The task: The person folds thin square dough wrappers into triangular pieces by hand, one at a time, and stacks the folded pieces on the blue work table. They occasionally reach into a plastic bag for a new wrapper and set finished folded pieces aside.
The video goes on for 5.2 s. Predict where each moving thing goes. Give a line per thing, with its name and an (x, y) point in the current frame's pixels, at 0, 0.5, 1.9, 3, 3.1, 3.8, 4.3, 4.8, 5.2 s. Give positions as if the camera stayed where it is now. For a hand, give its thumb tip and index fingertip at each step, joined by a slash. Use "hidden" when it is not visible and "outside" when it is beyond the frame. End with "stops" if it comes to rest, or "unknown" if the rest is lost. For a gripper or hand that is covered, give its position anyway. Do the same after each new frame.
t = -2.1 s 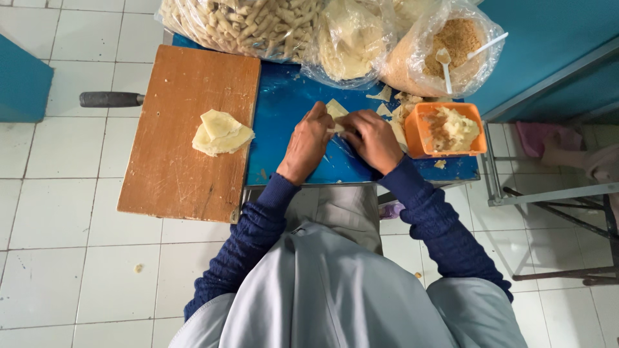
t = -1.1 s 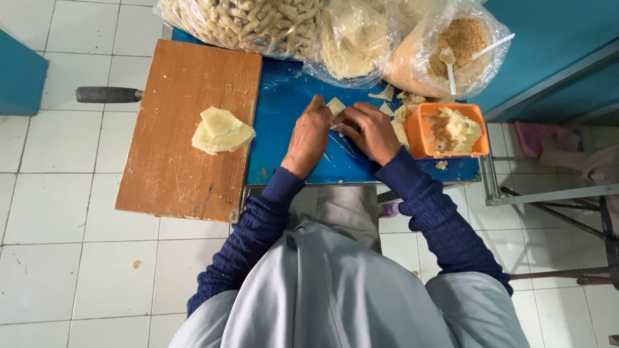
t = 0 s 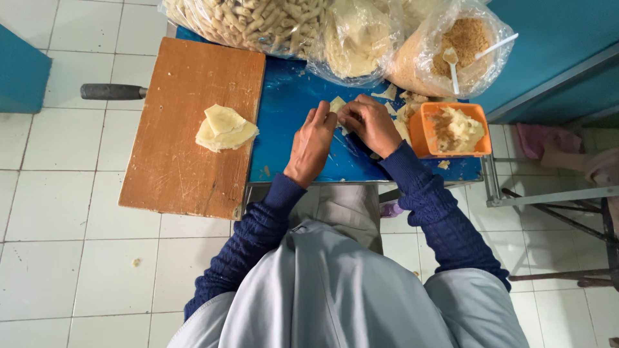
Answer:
white plastic spoon: (453, 68) (453, 68) (453, 68) (448, 71) (451, 70) (462, 73) (382, 127) (357, 148) (358, 147)
left hand: (330, 128)/(332, 121) (317, 148)/(328, 134) (324, 110)/(317, 102) (381, 156)/(378, 142) (378, 151)/(378, 144) (332, 159)/(337, 147) (335, 149)/(332, 129) (323, 157)/(313, 148) (322, 156)/(312, 148)
right hand: (336, 115)/(339, 114) (347, 133)/(339, 112) unknown

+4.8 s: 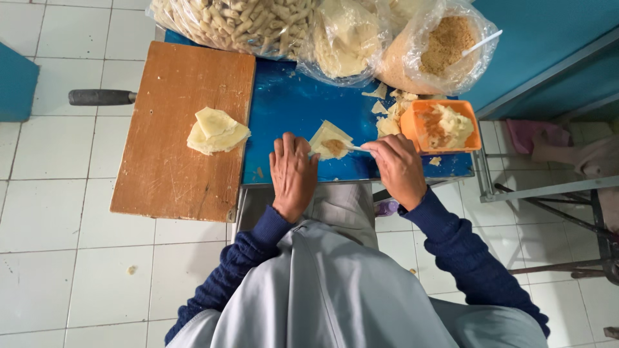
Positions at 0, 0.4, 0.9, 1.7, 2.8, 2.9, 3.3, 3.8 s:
white plastic spoon: (350, 147) (351, 146) (453, 50) (444, 54) stops
left hand: (317, 157)/(307, 149) (316, 156)/(306, 149) (317, 152)/(311, 151) (319, 152)/(319, 146) (326, 146)/(325, 133) (327, 147)/(325, 134) (333, 165)/(331, 144) (328, 150)/(327, 148)
right hand: (374, 152)/(366, 145) (383, 150)/(371, 142) (468, 71)/(461, 61) (353, 146)/(357, 144) (345, 143)/(347, 140) (347, 144)/(345, 139) (347, 151)/(344, 146) (340, 140)/(341, 137)

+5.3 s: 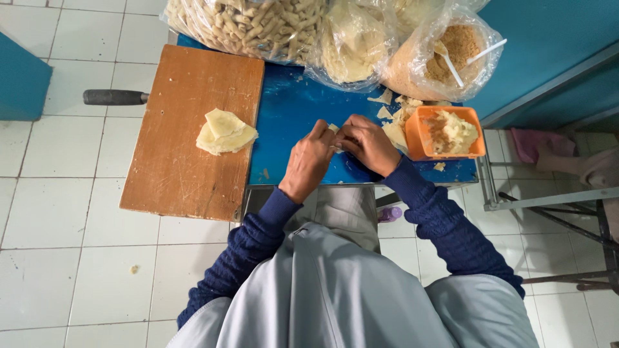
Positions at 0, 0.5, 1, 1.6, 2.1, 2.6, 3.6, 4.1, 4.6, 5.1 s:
white plastic spoon: (448, 61) (448, 61) (448, 61) (448, 61) (448, 61) (448, 61) (446, 61) (445, 61) (452, 73) (444, 82)
thin dough wrapper: (335, 137) (336, 137) (336, 136) (335, 136) (330, 127) (333, 121) hidden hidden hidden hidden
left hand: (338, 147)/(333, 138) (334, 141)/(331, 141) (333, 140)/(329, 138) (327, 141)/(327, 138) (324, 149)/(314, 140) (325, 149)/(316, 142) (335, 142)/(334, 131) (329, 149)/(329, 133) (320, 151)/(322, 135) (316, 153)/(317, 138)
right hand: (335, 141)/(338, 139) (339, 145)/(340, 140) (334, 138)/(335, 132) (347, 142)/(340, 131) (349, 130)/(329, 109) (336, 119)/(330, 112) outside (447, 73)/(458, 74) (463, 76)/(463, 81) (462, 91)/(462, 88)

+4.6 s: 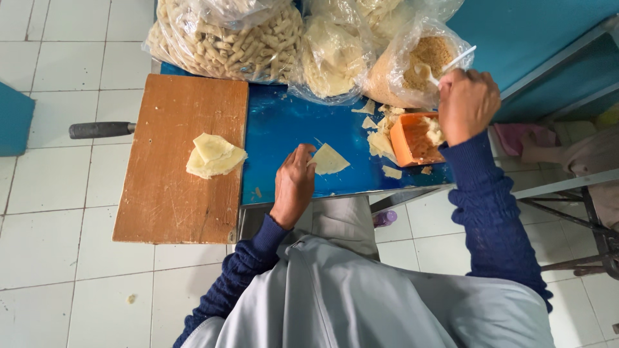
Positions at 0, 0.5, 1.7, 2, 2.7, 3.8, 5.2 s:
white plastic spoon: (431, 78) (425, 88) (339, 162) (338, 163) (439, 86) (429, 80) (429, 80)
left hand: (312, 164)/(311, 149) (307, 166)/(307, 151) (309, 163)/(308, 149) (310, 164)/(309, 151) (318, 180)/(316, 160) (322, 183)/(318, 161) (317, 166)/(316, 160)
right hand: (442, 81)/(442, 85) (443, 95)/(442, 92) (359, 161)/(359, 159) (359, 162)/(357, 160) (461, 102)/(458, 99) (337, 169)/(332, 163) (325, 163)/(326, 160)

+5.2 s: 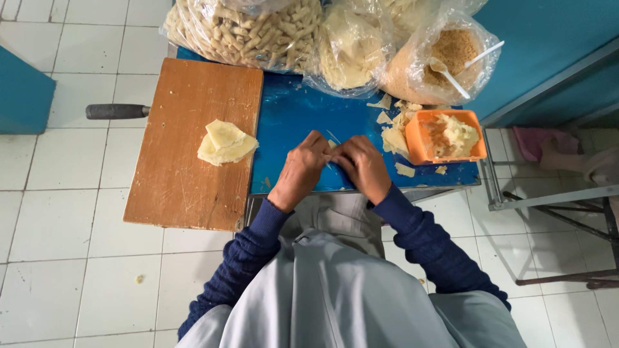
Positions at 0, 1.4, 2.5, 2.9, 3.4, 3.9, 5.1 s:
thin dough wrapper: (225, 135) (225, 135) (237, 137) (305, 138) (337, 154) (333, 159) (333, 159)
left hand: (327, 159)/(326, 153) (319, 148)/(326, 135) (231, 134)/(227, 133) (302, 141)/(292, 138) (320, 157)/(318, 145) (316, 164)/(318, 146) (319, 165)/(315, 143)
right hand: (335, 157)/(336, 154) (345, 153)/(336, 140) (284, 12)/outside (318, 139)/(323, 135) (364, 161)/(365, 152) (424, 170)/(432, 162) (362, 162)/(337, 139)

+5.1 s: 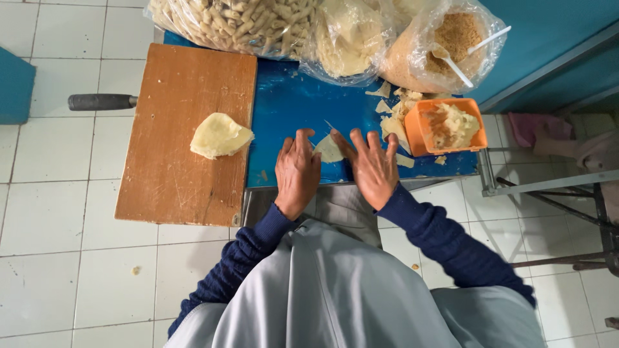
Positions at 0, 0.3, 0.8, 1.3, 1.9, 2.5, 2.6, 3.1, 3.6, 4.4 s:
white plastic spoon: (451, 64) (451, 64) (447, 61) (440, 73) (442, 84) (346, 153) (346, 153) (346, 155) (467, 51) (451, 60)
left hand: (316, 155)/(312, 132) (316, 155)/(310, 130) (314, 154)/(309, 131) (311, 154)/(308, 132) (306, 152)/(302, 128) (312, 150)/(306, 126) (314, 149)/(308, 125) (318, 149)/(316, 125) (327, 167)/(326, 139) (324, 162)/(329, 153)
right hand: (359, 152)/(334, 128) (356, 155)/(332, 134) (459, 81)/(465, 75) (455, 83)/(456, 75) (460, 107)/(457, 98) (368, 158)/(364, 152) (370, 159)/(363, 152) (374, 160)/(366, 153) (485, 65)/(494, 49) (335, 162)/(338, 148)

